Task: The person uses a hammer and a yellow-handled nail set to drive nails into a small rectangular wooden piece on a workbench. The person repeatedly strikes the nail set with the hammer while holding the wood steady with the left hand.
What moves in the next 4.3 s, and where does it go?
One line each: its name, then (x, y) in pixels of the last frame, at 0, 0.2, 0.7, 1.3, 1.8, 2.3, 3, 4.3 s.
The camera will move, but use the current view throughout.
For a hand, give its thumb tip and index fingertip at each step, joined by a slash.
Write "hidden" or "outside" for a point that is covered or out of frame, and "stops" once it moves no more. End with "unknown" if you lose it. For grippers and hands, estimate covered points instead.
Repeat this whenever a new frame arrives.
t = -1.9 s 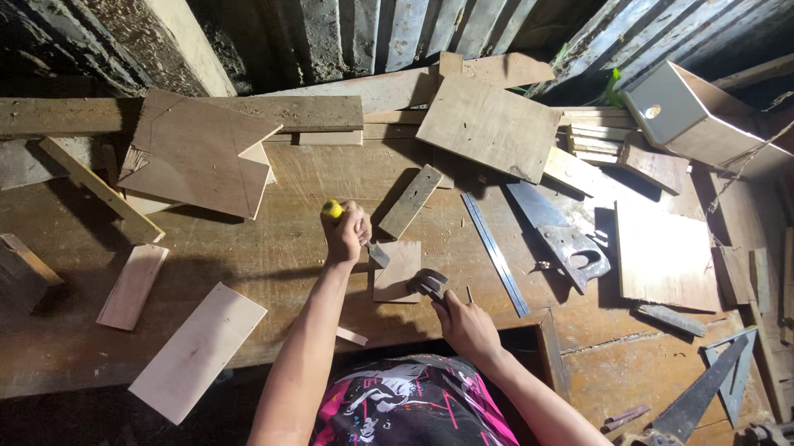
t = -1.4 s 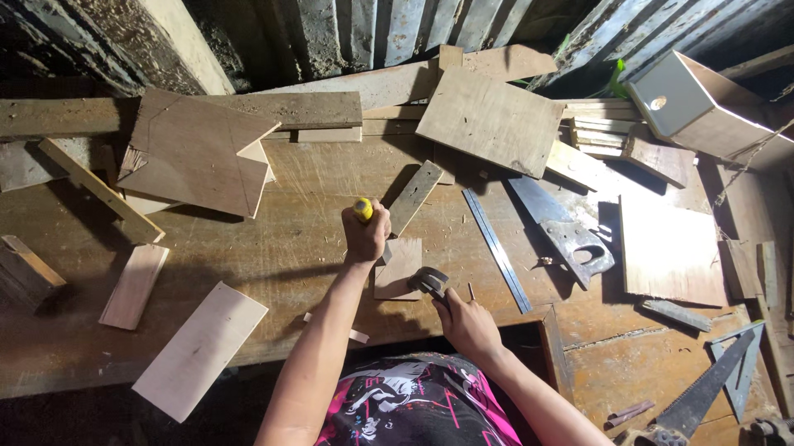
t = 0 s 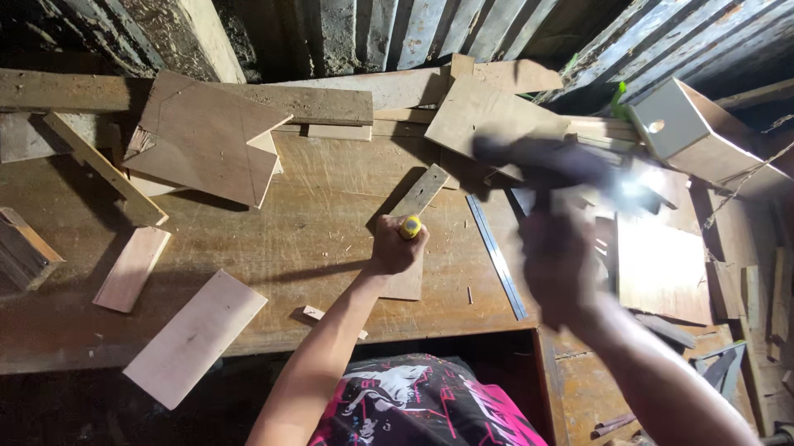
yellow-handled chisel: (408, 230) (403, 231) (414, 235) (366, 219) (358, 218) (380, 216) (403, 213) (407, 213)
claw hammer: (546, 173) (461, 217) (469, 220) (433, 288) (431, 290) (432, 292) (526, 179) (493, 211)
left hand: (424, 225)/(414, 236) (422, 224)/(409, 238) (426, 224)/(418, 235) (372, 192)/(373, 213) (357, 193)/(350, 210) (393, 189)/(388, 211) (421, 212)/(412, 217) (421, 213)/(412, 226)
right hand: (527, 203)/(521, 213) (474, 246)/(484, 242) (472, 251)/(479, 247) (435, 306)/(446, 307) (435, 307)/(445, 306) (435, 306)/(446, 305) (521, 214)/(520, 211) (490, 242)/(498, 239)

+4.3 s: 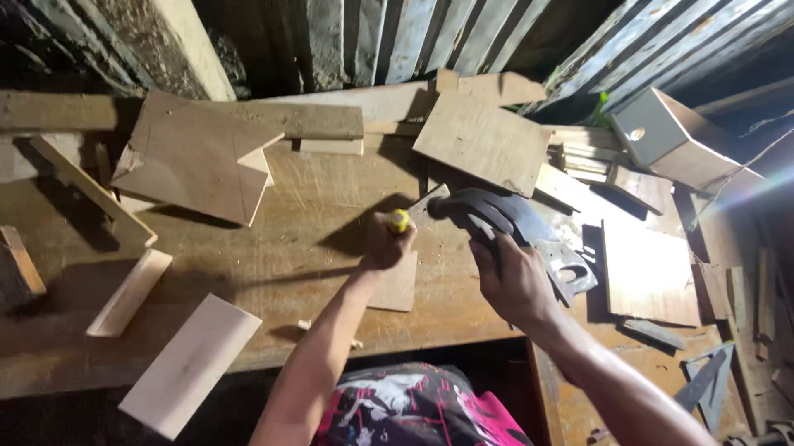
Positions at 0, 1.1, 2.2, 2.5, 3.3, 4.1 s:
yellow-handled chisel: (398, 224) (372, 224) (401, 223) (406, 228) (419, 228) (338, 245)
claw hammer: (480, 219) (426, 307) (464, 198) (464, 202) (478, 214) (432, 312)
left hand: (412, 224)/(404, 237) (383, 200)/(371, 216) (417, 226)/(411, 230) (420, 231)/(412, 236) (428, 230)/(418, 238) (311, 210)/(312, 226)
right hand: (479, 250)/(486, 246) (429, 326)/(440, 327) (475, 232)/(480, 224) (482, 230)/(487, 223) (483, 237)/(483, 228) (437, 329)/(448, 329)

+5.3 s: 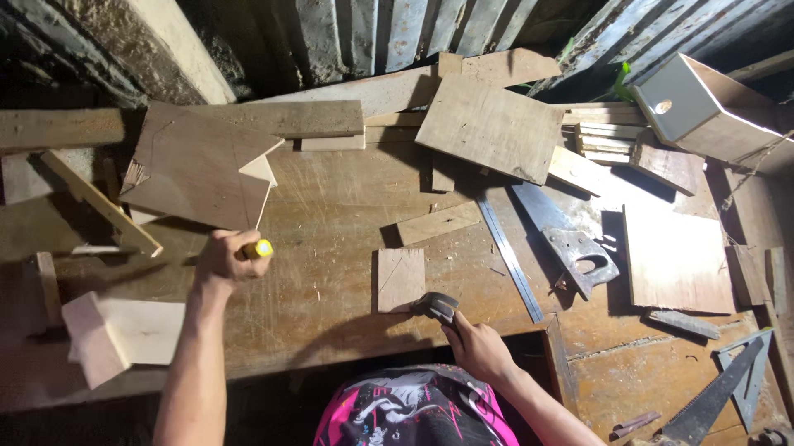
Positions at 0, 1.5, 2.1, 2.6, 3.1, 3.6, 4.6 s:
yellow-handled chisel: (254, 250) (383, 238) (404, 236) (402, 231) (414, 237) (422, 240) (373, 239)
claw hammer: (440, 311) (442, 314) (442, 315) (440, 313) (531, 234) (561, 190) (430, 323)
left hand: (265, 249)/(253, 256) (396, 225)/(390, 238) (422, 231)/(411, 246) (422, 228)/(411, 241) (431, 234)/(422, 244) (436, 240)/(427, 243) (385, 231)/(374, 242)
right hand: (447, 332)/(454, 324) (445, 333)/(452, 326) (444, 334)/(451, 324) (445, 333)/(450, 328) (532, 262)/(523, 246) (548, 224)/(537, 214) (441, 340)/(454, 340)

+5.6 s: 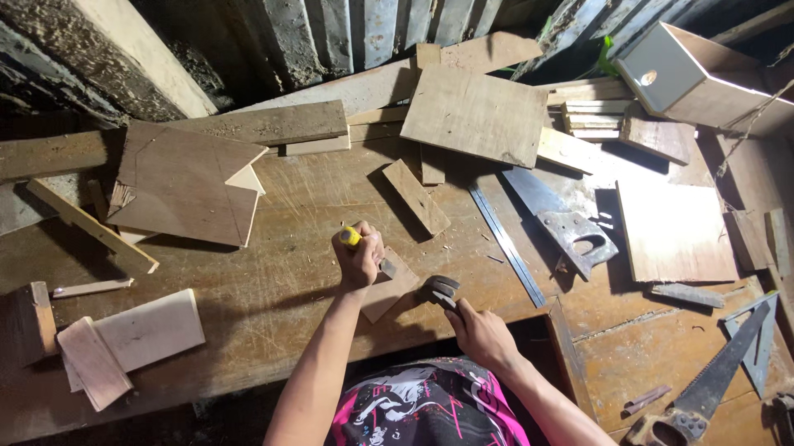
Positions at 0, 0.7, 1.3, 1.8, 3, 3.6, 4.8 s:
yellow-handled chisel: (363, 249) (369, 250) (380, 249) (389, 257) (412, 255) (352, 253) (342, 268)
claw hammer: (442, 294) (438, 293) (469, 252) (417, 247) (496, 239) (440, 305) (430, 303)
left hand: (373, 235)/(366, 251) (385, 242)/(378, 257) (400, 241)/(392, 255) (412, 248)/(415, 251) (428, 251)/(416, 254) (351, 236)/(345, 249) (336, 249)/(333, 262)
right hand: (449, 314)/(461, 316) (446, 312)/(457, 315) (474, 278)/(473, 261) (434, 270)/(449, 260) (477, 263)/(479, 257) (448, 326)/(456, 322) (436, 322)/(447, 321)

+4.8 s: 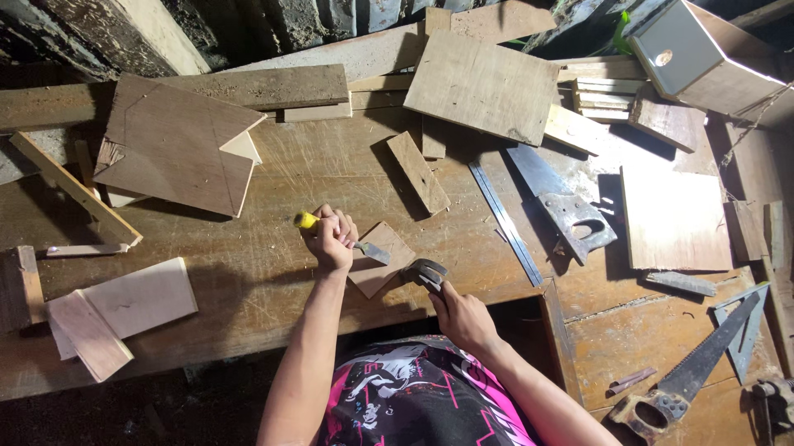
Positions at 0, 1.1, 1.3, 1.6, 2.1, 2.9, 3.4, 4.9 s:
yellow-handled chisel: (340, 237) (365, 234) (375, 230) (389, 232) (401, 230) (413, 234) (340, 230) (334, 255)
claw hammer: (428, 278) (470, 237) (493, 210) (426, 215) (448, 220) (458, 239) (441, 273) (427, 256)
left hand: (335, 218)/(331, 230) (384, 222)/(372, 237) (399, 224)/(387, 236) (412, 227)/(409, 230) (424, 228)/(411, 231) (435, 234)/(419, 237) (337, 207)/(333, 223) (326, 230)/(332, 247)
right hand: (433, 296)/(444, 296) (468, 262)/(470, 260) (492, 241)/(495, 245) (450, 243)/(457, 237) (469, 250)/(475, 239) (477, 272)/(487, 271) (450, 297)/(456, 293) (430, 277)/(437, 270)

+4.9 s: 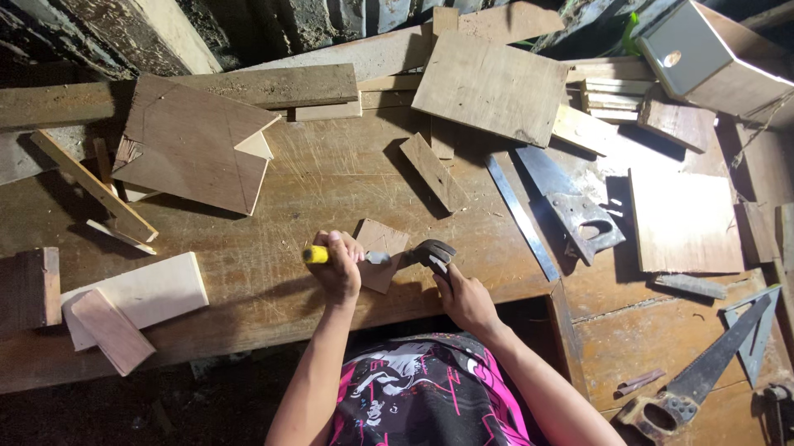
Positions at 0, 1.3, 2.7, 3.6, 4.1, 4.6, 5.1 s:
yellow-handled chisel: (344, 256) (350, 237) (370, 228) (404, 223) (412, 223) (421, 218) (358, 217)
claw hammer: (435, 258) (441, 252) (444, 249) (444, 213) (449, 208) (465, 195) (447, 233)
left hand: (336, 232)/(341, 249) (344, 216)/(342, 232) (384, 208)/(381, 226) (414, 214)/(412, 219) (426, 219)/(418, 226) (431, 221)/(426, 222) (365, 206)/(362, 210)
right hand: (438, 278)/(446, 271) (447, 271)/(452, 271) (449, 269)/(456, 273) (468, 231)/(477, 225) (474, 222)/(484, 210) (485, 229)/(472, 206) (456, 254)/(466, 255)

